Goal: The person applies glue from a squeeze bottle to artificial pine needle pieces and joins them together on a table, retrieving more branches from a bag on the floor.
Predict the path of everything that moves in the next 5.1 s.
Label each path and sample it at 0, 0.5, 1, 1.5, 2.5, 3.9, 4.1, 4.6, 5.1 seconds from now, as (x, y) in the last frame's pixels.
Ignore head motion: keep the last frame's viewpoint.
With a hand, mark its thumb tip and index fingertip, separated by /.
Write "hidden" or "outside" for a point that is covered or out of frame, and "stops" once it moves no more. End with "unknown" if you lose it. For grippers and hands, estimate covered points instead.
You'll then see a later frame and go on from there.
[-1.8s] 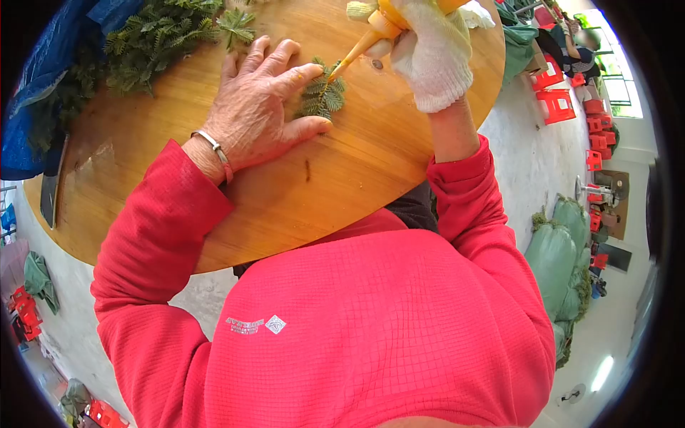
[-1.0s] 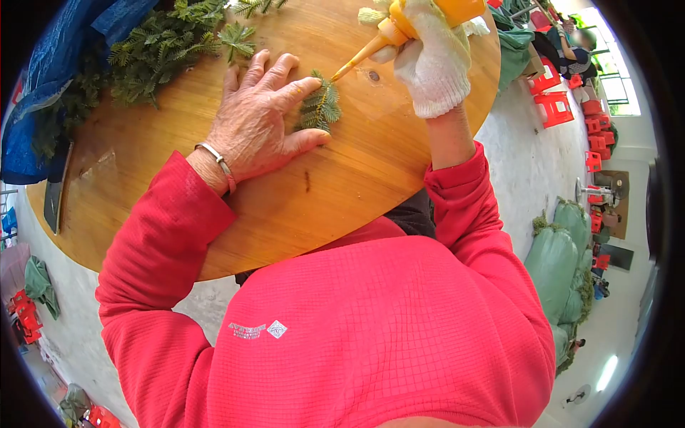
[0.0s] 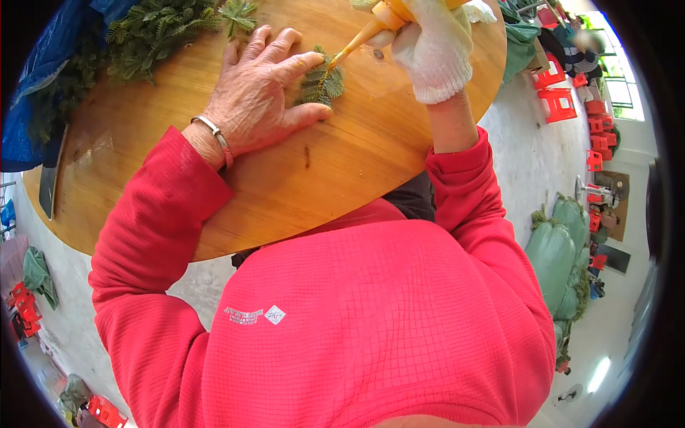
orange squeeze glue bottle: (398, 11) (463, 5) (474, 8) (471, 10) (417, 9) (280, 21) stops
small pine sprig: (321, 81) (336, 78) (370, 73) stops
small pine sprig: (238, 16) (238, 16) (230, 34) (219, 60) (233, 94) (247, 87) stops
left hand: (314, 108)/(316, 54) (321, 106)/(317, 68) (251, 20)/outside (187, 69)/(187, 59) (204, 112)/(219, 84) (234, 108)/(240, 65) (235, 109)/(240, 65) stops
right hand: outside outside outside/(497, 1) outside outside outside outside outside outside

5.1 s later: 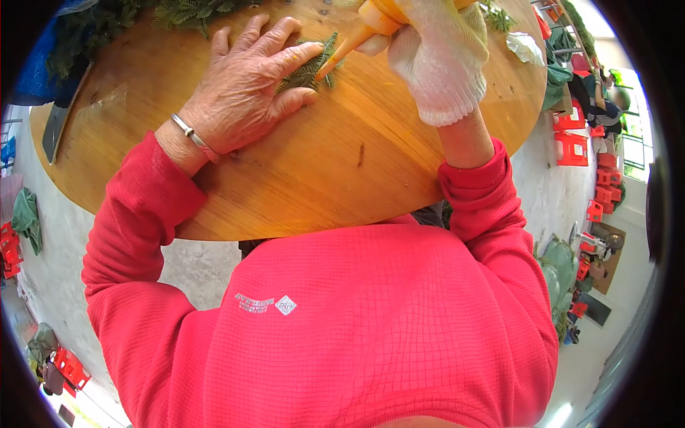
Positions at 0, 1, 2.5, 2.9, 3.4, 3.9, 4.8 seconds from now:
orange squeeze glue bottle: (392, 12) outside outside outside outside (557, 63) (548, 69)
small pine sprig: (312, 67) (314, 67) (319, 69) (319, 68) (318, 67) (452, 78) (431, 73)
right hand: outside outside outside outside outside (582, 59)/(563, 60) (572, 61)/(560, 66)

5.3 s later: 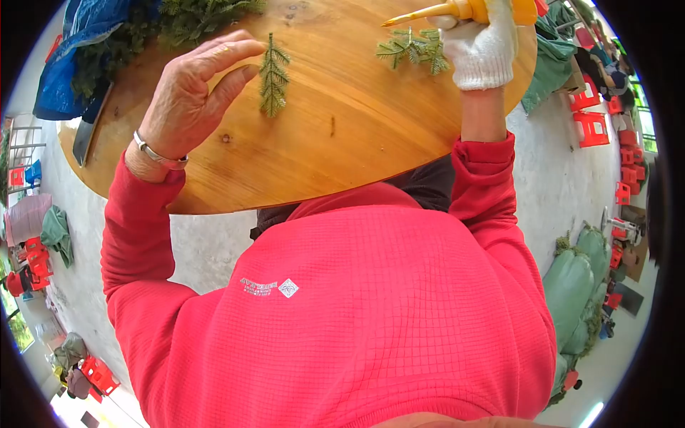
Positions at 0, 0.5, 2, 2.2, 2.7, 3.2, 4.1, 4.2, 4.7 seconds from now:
orange squeeze glue bottle: (476, 9) outside outside outside outside outside outside outside outside
small pine sprig: (273, 77) (277, 74) (279, 78) (279, 77) (278, 75) (278, 74) (279, 71) (279, 71) (370, 50)
left hand: (246, 75)/(258, 47) (271, 96)/(272, 51) (275, 104)/(273, 47) (275, 104)/(273, 48) (276, 107)/(271, 48) (277, 108)/(270, 47) (277, 106)/(271, 48) (276, 105)/(269, 48) (363, 78)/(363, 28)

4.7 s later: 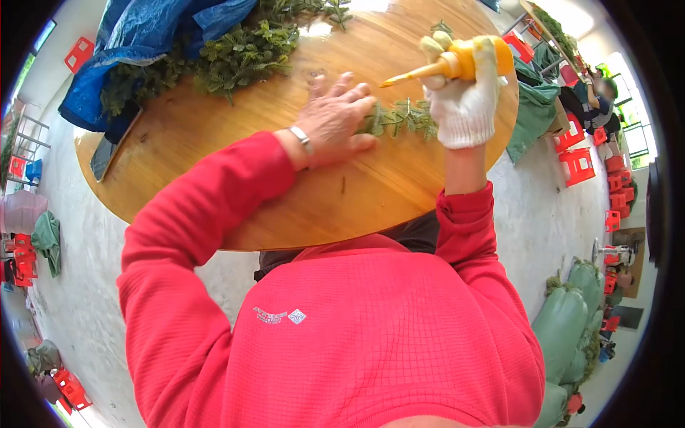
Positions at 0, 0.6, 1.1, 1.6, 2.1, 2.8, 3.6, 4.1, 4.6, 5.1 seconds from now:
orange squeeze glue bottle: (462, 60) (477, 91) (470, 94) (460, 92) (435, 78) (324, 72) (328, 60) (335, 48) stops
small pine sprig: (375, 120) (402, 114) stops
small pine sprig: hidden hidden (322, 83) (290, 129) (302, 133) (300, 129) stops
left hand: (367, 143)/(369, 98) (257, 76)/(260, 63) (306, 87)/(309, 84) (273, 112)/(263, 99) (299, 140)/(294, 102) (293, 153)/(291, 112) (296, 153)/(291, 107) (297, 153)/(287, 105) stops
right hand: (486, 45)/(469, 47) (498, 79)/(484, 79) (487, 80)/(473, 78) (482, 79)/(459, 71) (457, 47)/(437, 59) (322, 31)/(317, 44) (325, 26)/(321, 39) (329, 20)/(320, 29) (334, 15)/(326, 20) (341, 14)/(333, 21)

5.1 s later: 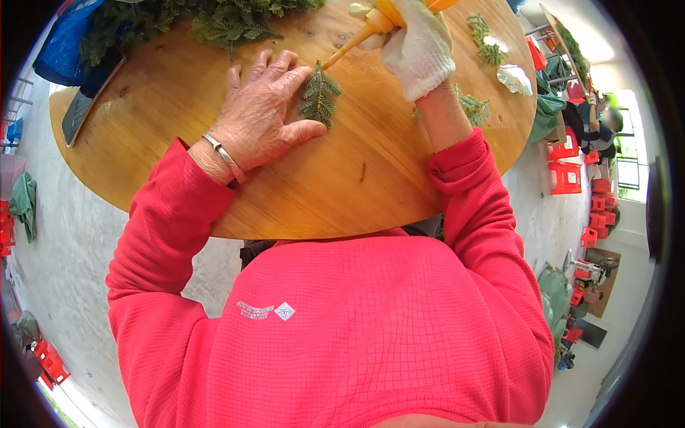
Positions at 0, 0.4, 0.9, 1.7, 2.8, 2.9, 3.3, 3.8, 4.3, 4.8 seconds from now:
orange squeeze glue bottle: (391, 13) (388, 32) (390, 27) (488, 10) (466, 29) (444, 33) (431, 37) (437, 32) (434, 37) (405, 44)
small pine sprig: (319, 96) (319, 98) (320, 98) (365, 99) (415, 102) stops
small pine sprig: hidden hidden hidden hidden hidden hidden hidden (306, 51) (316, 66) (372, 108)
bunch of pine branches: (233, 22) (233, 22) (233, 22) (233, 22) (284, 35) (286, 45) (276, 35) (262, 43) (250, 51) (239, 58)
left hand: (313, 126)/(305, 69) (307, 126)/(307, 70) (304, 128)/(307, 71) (352, 127)/(352, 74) (313, 88)/(311, 77) (338, 111)/(336, 95) (298, 96)/(318, 59) (299, 66)/(286, 44) (310, 40)/(298, 35) (353, 94)/(358, 80)
right hand: outside outside outside outside (533, 11)/(526, 25) (529, 11)/(521, 24) outside/(501, 10) (511, 5)/(505, 15) (513, 1)/(500, 8) (521, 5)/(509, 12)

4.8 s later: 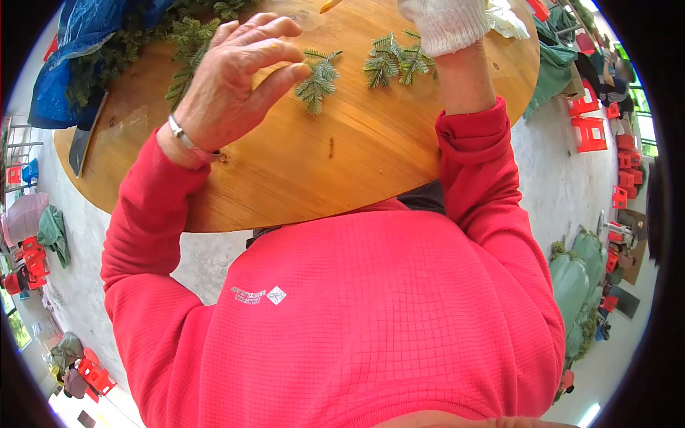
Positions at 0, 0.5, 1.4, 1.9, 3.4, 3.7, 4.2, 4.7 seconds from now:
orange squeeze glue bottle: (333, 4) (340, 21) (354, 17) (349, 17) outside outside outside outside
left hand: (293, 72)/(294, 56) (307, 101)/(308, 61) (305, 108)/(317, 59) unknown

